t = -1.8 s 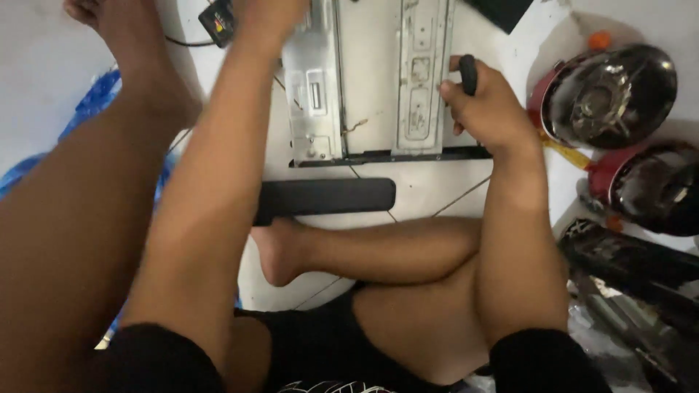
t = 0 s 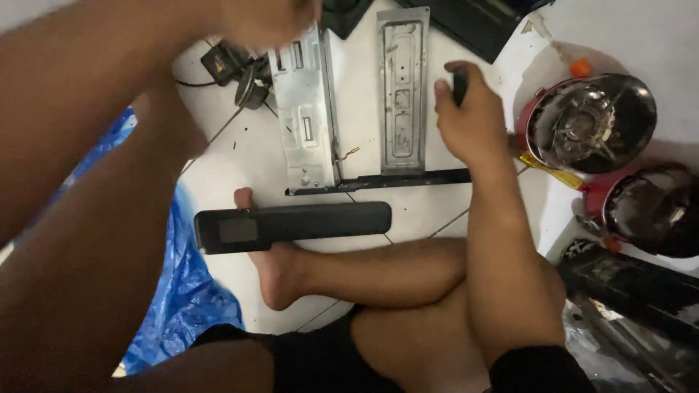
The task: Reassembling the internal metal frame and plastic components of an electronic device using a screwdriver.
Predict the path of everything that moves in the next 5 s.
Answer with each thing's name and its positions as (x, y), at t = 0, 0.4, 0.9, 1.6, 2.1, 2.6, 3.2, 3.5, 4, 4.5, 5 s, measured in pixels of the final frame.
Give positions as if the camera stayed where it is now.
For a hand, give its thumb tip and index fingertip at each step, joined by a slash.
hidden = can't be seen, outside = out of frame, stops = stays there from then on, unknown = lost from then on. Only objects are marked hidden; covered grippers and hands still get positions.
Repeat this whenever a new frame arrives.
black-handled screwdriver: (460, 85) (462, 118) (435, 192) (416, 189) (388, 156) (377, 177) (382, 177) (422, 159) (477, 133) (470, 165) (471, 163)
grey embossed metal plate: (403, 94) (403, 94) (403, 94) (403, 94) (403, 94) (403, 94) (403, 94) (403, 94) (414, 98) (418, 94) (413, 101)
tiny screw: hidden hidden (360, 163) (350, 161) (330, 121) (350, 156) (354, 150) (397, 131) (448, 99) (438, 152) (440, 150)
left hand: (298, 42)/(300, 60) (327, 180)/(329, 175) (343, 172)/(352, 148) (342, 169)/(350, 132) (323, 130)/(315, 93) (340, 160)/(336, 126) (349, 164)/(349, 123) (341, 163)/(344, 125) (407, 139)/(405, 131) (401, 134)/(384, 113) (400, 131)/(391, 132)
right hand: (443, 87)/(448, 74) (496, 94)/(448, 111) (418, 199)/(420, 178) (410, 205)/(403, 166) (416, 206)/(415, 117) (369, 190)/(362, 147) (374, 190)/(363, 148) (406, 166)/(399, 123) (467, 145)/(458, 99) (469, 175)/(447, 149) (475, 173)/(452, 147)

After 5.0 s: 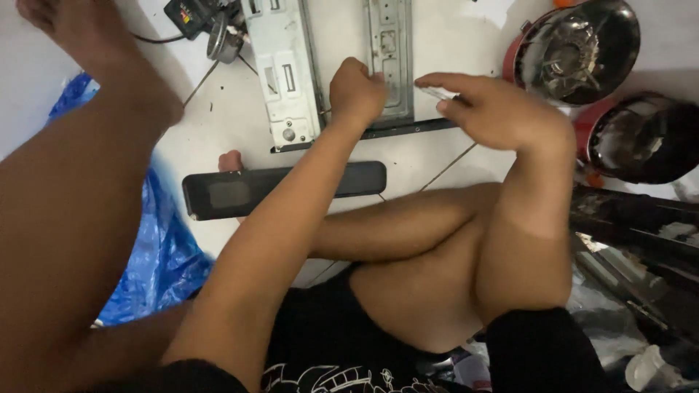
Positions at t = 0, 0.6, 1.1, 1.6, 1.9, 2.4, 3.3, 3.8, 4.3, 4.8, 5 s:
black-handled screwdriver: (450, 98) (460, 126) (445, 146) (441, 147) (441, 146) (440, 147) (438, 147) (435, 148) (430, 149) (430, 145) (430, 140)
long thin black rail: (382, 131) (375, 128) (369, 130) (371, 130) (370, 130) (369, 131) (368, 133) stops
tiny screw: (417, 86) (434, 103) (422, 126) (416, 128) (415, 127) (413, 127) (412, 130) (408, 133) (406, 136) (405, 135) hidden
left hand: (377, 75)/(367, 78) (380, 69)/(376, 45) (375, 75)/(375, 58) (373, 77)/(373, 63) (373, 78)/(373, 63) (373, 78)/(371, 62) (374, 80)/(374, 65) stops
right hand: (454, 108)/(429, 83) (450, 137)/(438, 103) (440, 155)/(430, 125) (438, 157)/(427, 128) (439, 153)/(427, 127) (438, 155)/(426, 129) (437, 156)/(425, 131) (435, 158)/(421, 133) (432, 158)/(419, 135) (436, 163)/(433, 138) (437, 152)/(429, 135)

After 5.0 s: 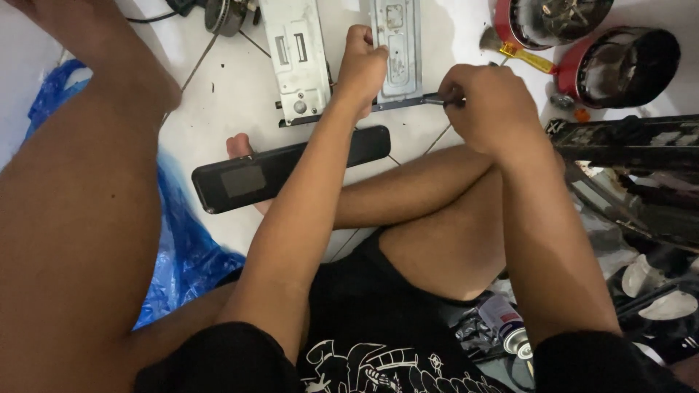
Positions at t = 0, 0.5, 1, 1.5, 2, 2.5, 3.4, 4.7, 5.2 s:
black-handled screwdriver: (450, 100) (456, 100) (442, 94) (454, 93) (441, 82) (445, 79) (446, 87) stops
grey embossed metal plate: (394, 17) (392, 13) (387, 15) stops
left hand: (381, 51)/(378, 37) (378, 48)/(375, 33) (375, 49)/(371, 32) (371, 40)/(366, 25) (371, 44)/(366, 29) stops
right hand: (458, 112)/(447, 96) (448, 100)/(454, 89) (445, 105)/(440, 84) (441, 94)/(454, 70) (447, 84)/(451, 76) (445, 93)/(446, 66) (444, 75)/(461, 75) (446, 90)/(452, 80) (449, 88)/(455, 76)

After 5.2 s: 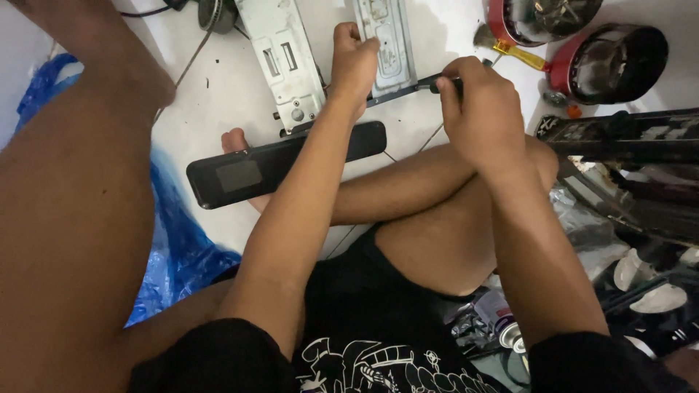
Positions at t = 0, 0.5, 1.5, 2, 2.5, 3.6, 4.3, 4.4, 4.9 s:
black-handled screwdriver: (448, 86) (479, 22) hidden hidden hidden (487, 5) (503, 21) (501, 23) (518, 8)
grey embossed metal plate: (381, 12) (369, 1) outside outside outside (410, 7) outside stops
long thin black rail: (380, 99) (377, 95) (382, 76) (374, 69) (371, 68) (390, 107) (420, 107) stops
tiny screw: hidden hidden hidden hidden hidden hidden (459, 3) (458, 5) outside
left hand: (371, 44)/(365, 30) (372, 36)/(363, 22) (371, 15)/(368, 9) (365, 7)/(365, 1) (360, 9)/(361, 2) (375, 46)/(358, 35) (454, 8)/(459, 5) (453, 9)/(455, 9) (431, 3)/(436, 5)
right hand: (446, 86)/(452, 75) (485, 16)/(491, 15) outside outside unknown

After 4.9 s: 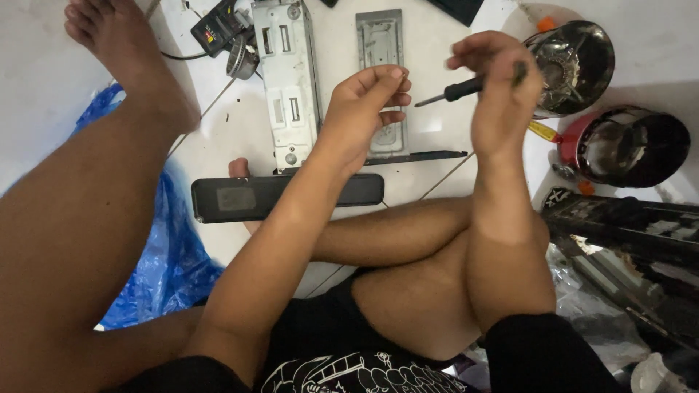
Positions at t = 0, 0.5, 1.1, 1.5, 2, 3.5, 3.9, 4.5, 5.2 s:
black-handled screwdriver: (467, 87) (468, 74) (463, 75) (417, 78) (404, 90) (427, 93) (439, 86) (431, 99) (403, 195)
grey embossed metal plate: (381, 66) (381, 66) (381, 66) (381, 66) (381, 66) (381, 66) (380, 86) (373, 88) (378, 125)
long thin black rail: (378, 160) (378, 160) (378, 160) (378, 160) (378, 160) (378, 160) (378, 160) (378, 160) (376, 175)
tiny screw: (405, 72) (401, 73) (397, 70) (360, 58) (372, 53) (399, 64) (411, 57) (398, 73) (385, 175)
left hand: (398, 76)/(406, 76) (390, 79)/(403, 75) (387, 72)/(399, 71) (353, 61)/(364, 52) (363, 57)/(373, 50) (388, 76)/(393, 70) (383, 120)/(355, 91) (364, 126)/(367, 108) (373, 138)/(377, 121)
right hand: (509, 52)/(470, 47) (548, 68)/(499, 60) (520, 64)/(493, 61) (423, 80)/(429, 58) (416, 106)/(396, 71) (420, 96)/(406, 60) (437, 91)/(421, 58) (426, 104)/(407, 74) (404, 201)/(393, 177)

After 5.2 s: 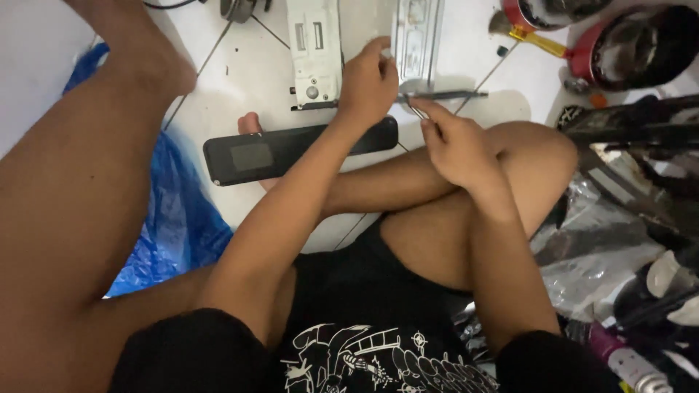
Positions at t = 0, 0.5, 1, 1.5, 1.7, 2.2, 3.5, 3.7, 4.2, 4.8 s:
black-handled screwdriver: (428, 121) (410, 109) (406, 108) (406, 103) (407, 97) (407, 89) (396, 94) (398, 93) (401, 93) (391, 97)
grey embossed metal plate: (416, 15) (405, 25) (403, 32) (403, 28) (401, 28) (402, 26) (398, 22) (400, 21) (397, 23) (395, 26)
long thin black rail: (400, 98) (391, 95) (388, 97) (387, 96) (387, 96) (387, 96) (385, 95) stops
tiny screw: (407, 100) (390, 97) hidden hidden hidden hidden hidden hidden hidden hidden
right hand: (430, 127)/(416, 102) (412, 116)/(397, 99) (412, 114)/(398, 99) (416, 124)/(414, 106) (420, 108)/(410, 102) (399, 89)/(406, 79) (399, 99)/(401, 86) (386, 93)/(406, 82) (398, 100)/(398, 70) (395, 103)/(391, 88)

